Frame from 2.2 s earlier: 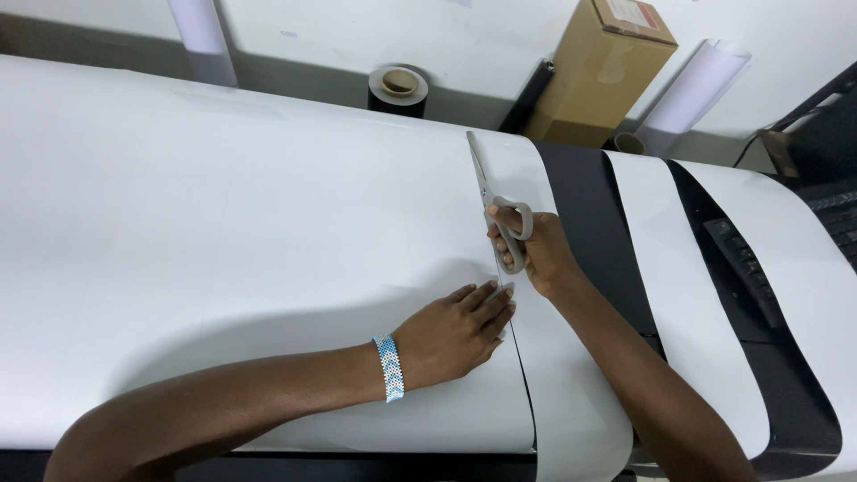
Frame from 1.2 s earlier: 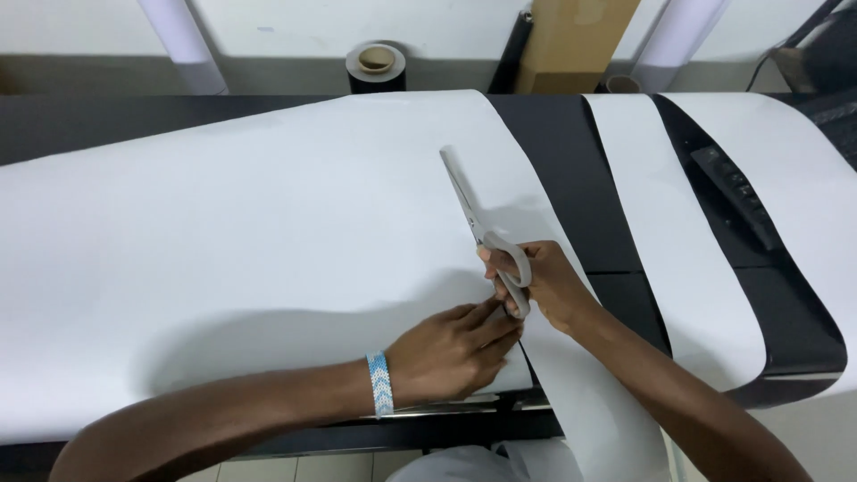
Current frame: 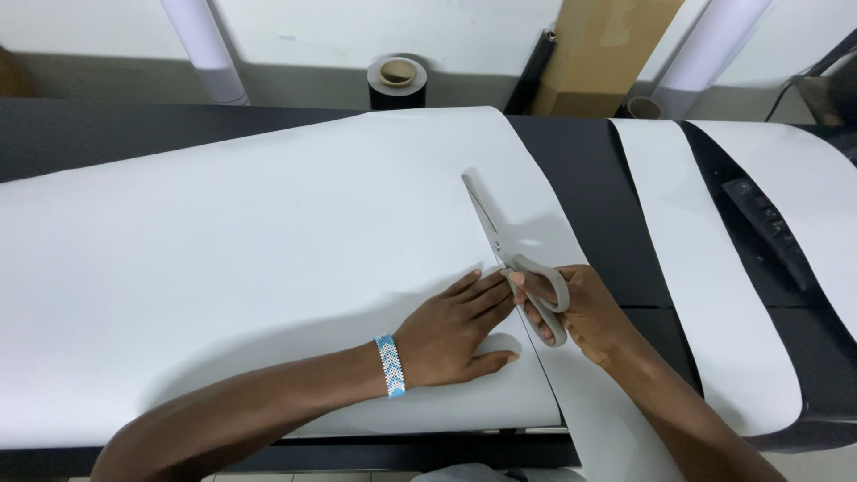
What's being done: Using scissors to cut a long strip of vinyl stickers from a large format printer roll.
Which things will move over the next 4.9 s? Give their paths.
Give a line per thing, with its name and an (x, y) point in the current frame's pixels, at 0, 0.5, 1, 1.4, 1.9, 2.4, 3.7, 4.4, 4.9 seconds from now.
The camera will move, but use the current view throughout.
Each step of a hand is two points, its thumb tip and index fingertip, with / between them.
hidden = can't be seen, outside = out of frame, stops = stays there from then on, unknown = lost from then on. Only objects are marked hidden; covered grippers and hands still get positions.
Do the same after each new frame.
gray scissors: (505, 258) (503, 253) (498, 244) (494, 237) (487, 224) (480, 212) (471, 197) (465, 182) (461, 176)
right hand: (514, 277)/(518, 303) (513, 271)/(517, 297) (509, 262)/(510, 287) (501, 251)/(504, 283) (490, 237)/(499, 270) (483, 227)/(494, 258) (468, 205)/(480, 234) (462, 191)/(473, 221) (456, 185)/(468, 213)

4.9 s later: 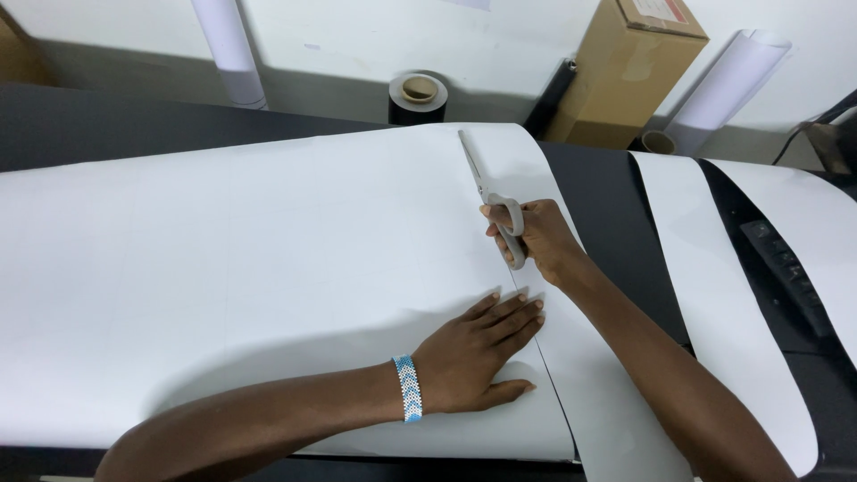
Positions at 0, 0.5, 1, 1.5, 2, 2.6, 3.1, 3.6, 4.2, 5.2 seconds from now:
gray scissors: (487, 199) (483, 192) (480, 182) (473, 171) (427, 207) (424, 214) stops
long white vinyl strip: (569, 335) (569, 335) (569, 335) (569, 335) (569, 335) (569, 335) (631, 372) (776, 364) (750, 344) (721, 329)
left hand: (536, 388)/(543, 318) (534, 388)/(542, 319) (532, 386)/(542, 318) (532, 387)/(543, 318) (530, 388)/(540, 322) (529, 372)/(544, 318) (545, 347)/(548, 302) (546, 343)/(552, 293) (548, 345)/(553, 295) (555, 343)/(559, 291)
right hand: (482, 208)/(492, 236) (476, 204)/(488, 229) (472, 189)/(483, 215) (458, 186)/(483, 212) (436, 241)/(464, 248) (573, 331)/(623, 325) (609, 352)/(626, 320) (758, 257)/(768, 249) (737, 154)/(731, 164) (684, 140)/(687, 146)

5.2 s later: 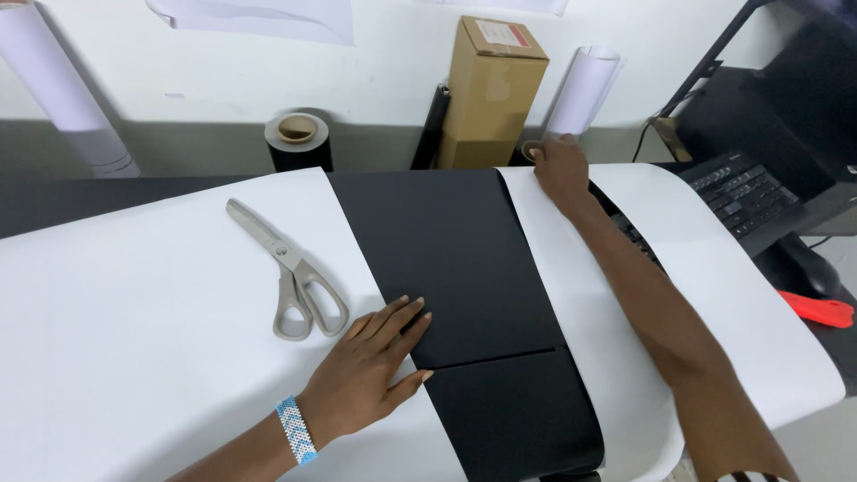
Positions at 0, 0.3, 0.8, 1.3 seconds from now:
long white vinyl strip: (599, 315) (589, 326) (595, 340) (592, 315)
right hand: (539, 148)/(544, 153) (559, 265)/(568, 239) (552, 296)/(560, 244) (523, 231)/(531, 194)

